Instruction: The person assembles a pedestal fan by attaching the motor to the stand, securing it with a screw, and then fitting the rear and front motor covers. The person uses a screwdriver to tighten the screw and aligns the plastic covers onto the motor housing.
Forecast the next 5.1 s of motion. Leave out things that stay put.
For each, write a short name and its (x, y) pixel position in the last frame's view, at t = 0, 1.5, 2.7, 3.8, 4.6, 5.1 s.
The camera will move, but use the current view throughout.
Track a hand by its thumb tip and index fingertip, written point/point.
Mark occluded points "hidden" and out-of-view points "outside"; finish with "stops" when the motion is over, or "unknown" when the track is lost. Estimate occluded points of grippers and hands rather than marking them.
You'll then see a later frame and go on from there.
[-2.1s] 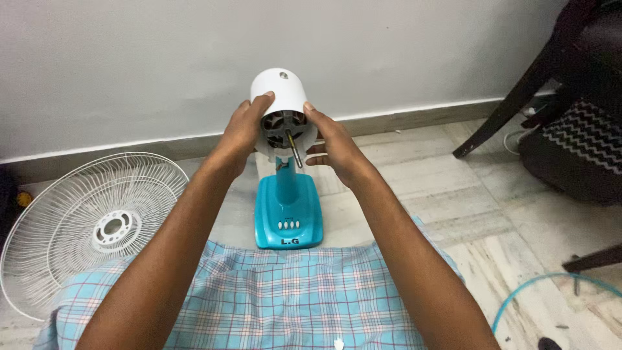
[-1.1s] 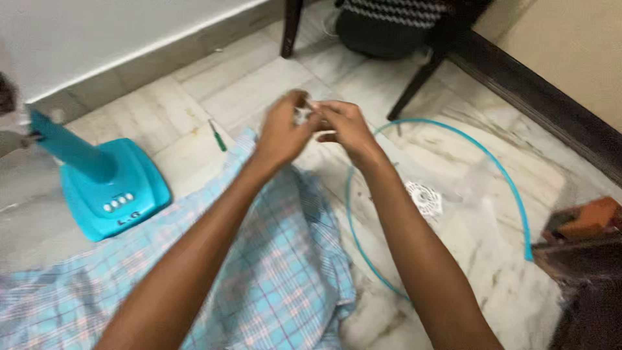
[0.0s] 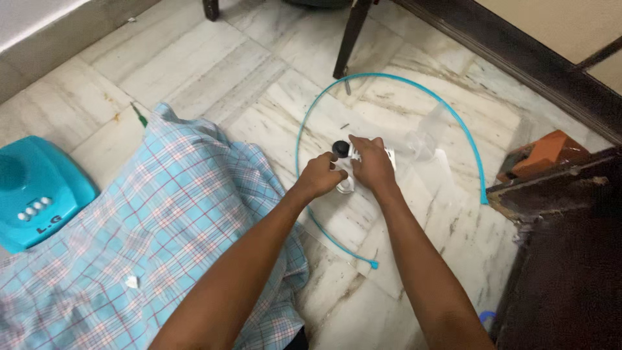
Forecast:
left hand: (344, 175)/(333, 160) outside outside outside outside outside
right hand: (356, 163)/(353, 137) outside outside outside outside outside

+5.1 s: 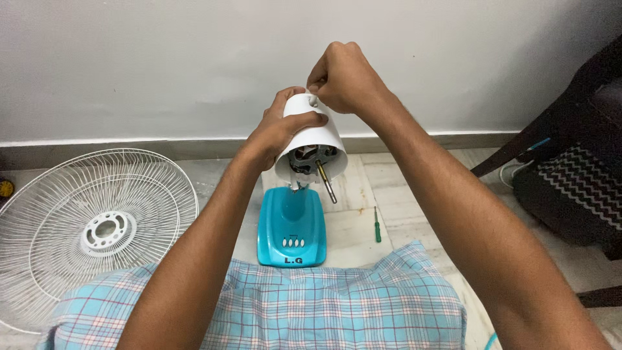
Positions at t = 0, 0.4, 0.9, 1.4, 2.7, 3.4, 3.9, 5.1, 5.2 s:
right hand: (319, 88)/(313, 82) (321, 87)/(307, 76) (318, 90)/(306, 87) (313, 88)/(313, 83) (318, 97)/(307, 82) (308, 86)/(324, 80) (307, 87)/(318, 83) (306, 89)/(305, 85) (304, 92)/(306, 82)

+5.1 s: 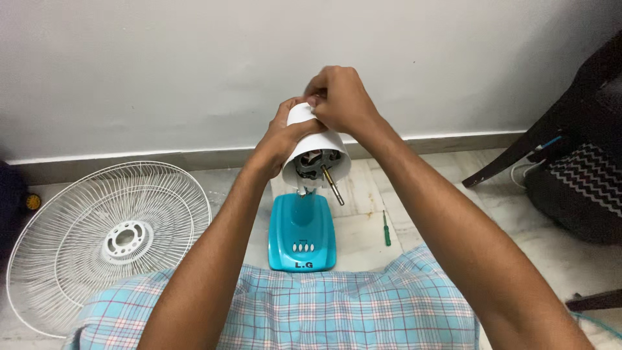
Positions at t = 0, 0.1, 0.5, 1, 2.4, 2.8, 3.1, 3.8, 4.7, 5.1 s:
small white oscillation knob: (314, 103) (314, 100) (314, 108) hidden hidden (315, 111) (315, 111) (318, 112) (342, 112) (342, 112)
left hand: (324, 127)/(301, 101) (322, 125)/(299, 102) (323, 127)/(301, 103) (326, 127)/(306, 102) (326, 126)/(304, 103) (325, 127)/(299, 103) (327, 125)/(304, 102) (325, 130)/(304, 103) (292, 148)/(278, 130) (286, 147)/(293, 128)
right hand: (307, 99)/(306, 95) (305, 101)/(306, 92) (311, 101)/(314, 98) (312, 101)/(317, 97) (317, 103)/(313, 97) (319, 99)/(310, 85) (314, 102)/(310, 96) (320, 102)/(315, 95) (367, 151)/(330, 141) (358, 168)/(328, 152)

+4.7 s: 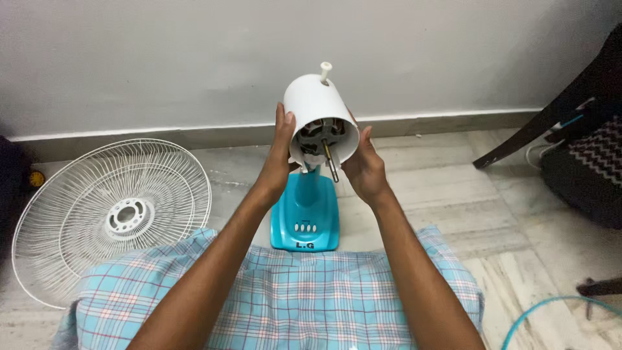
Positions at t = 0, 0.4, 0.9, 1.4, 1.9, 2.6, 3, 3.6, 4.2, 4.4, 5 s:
left hand: (288, 122)/(275, 105) (282, 121)/(291, 102) (286, 138)/(297, 126) (301, 149)/(312, 139) (306, 154)/(312, 171) (313, 167)/(311, 160) (309, 173)/(303, 163) (309, 164)/(309, 165) (310, 163)/(310, 164) (310, 164)/(312, 162) (311, 158)/(310, 157)
right hand: (368, 126)/(330, 115) (359, 143)/(328, 128) (357, 154)/(340, 138) (348, 157)/(325, 150) (339, 161)/(327, 162) (334, 166)/(323, 168) (317, 184)/(321, 155) (326, 167)/(326, 159) (326, 168)/(323, 160) (327, 168)/(324, 151) (324, 164)/(329, 145)

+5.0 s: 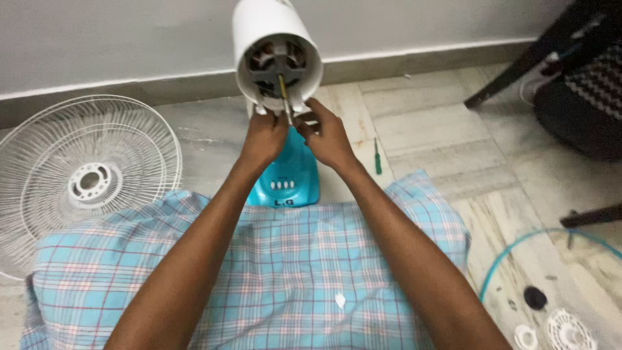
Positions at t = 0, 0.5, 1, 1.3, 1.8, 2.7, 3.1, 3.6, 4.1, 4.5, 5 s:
round white perforated motor cover: (570, 332) (570, 332) (568, 330) (567, 329) (564, 340) (503, 215) (307, 152) (290, 141) (283, 138) (286, 121) (282, 104)
left hand: (284, 114)/(284, 114) (398, 144)/(385, 130) (531, 301)/(513, 272) (520, 309)/(506, 284) (520, 315)/(505, 288) (423, 145)/(445, 130) (276, 109)/(288, 83) (266, 100)/(259, 92) (264, 107)/(255, 94) (267, 96)/(260, 83) (261, 81)/(254, 68)
right hand: (297, 120)/(303, 99) (424, 138)/(419, 131) (553, 291)/(556, 286) (550, 326)/(567, 315) (548, 332)/(562, 331) (469, 181)/(493, 170) (336, 128)/(342, 115) (322, 116)/(324, 103) (316, 115)/(320, 105) (319, 100)/(323, 89) (315, 85)/(323, 78)

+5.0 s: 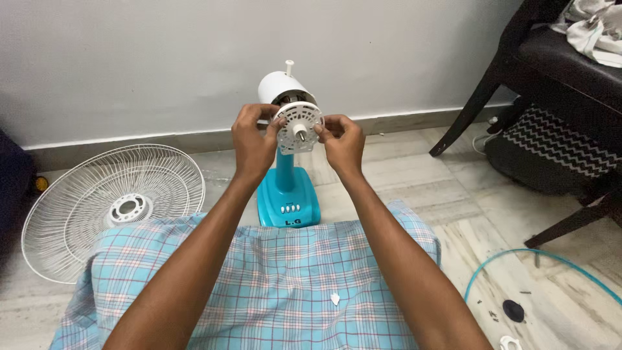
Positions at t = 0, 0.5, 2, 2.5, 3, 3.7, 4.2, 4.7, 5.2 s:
round white perforated motor cover: (298, 127) (293, 120) (287, 120) (287, 118) (287, 119) (287, 116) (293, 115) stops
left hand: (282, 119)/(278, 111) (280, 111)/(271, 103) (269, 110)/(265, 94) (266, 110)/(264, 97) (269, 110)/(267, 92) (270, 105)/(265, 94) (277, 109)/(258, 62) (278, 112)/(257, 61) (284, 114)/(273, 69)
right hand: (316, 125)/(322, 121) (311, 115)/(323, 102) (302, 116)/(311, 93) (307, 116)/(312, 103) (305, 112)/(305, 97) (306, 109)/(308, 85) (306, 113)/(307, 76) (307, 102)/(313, 74) (304, 102)/(310, 75)

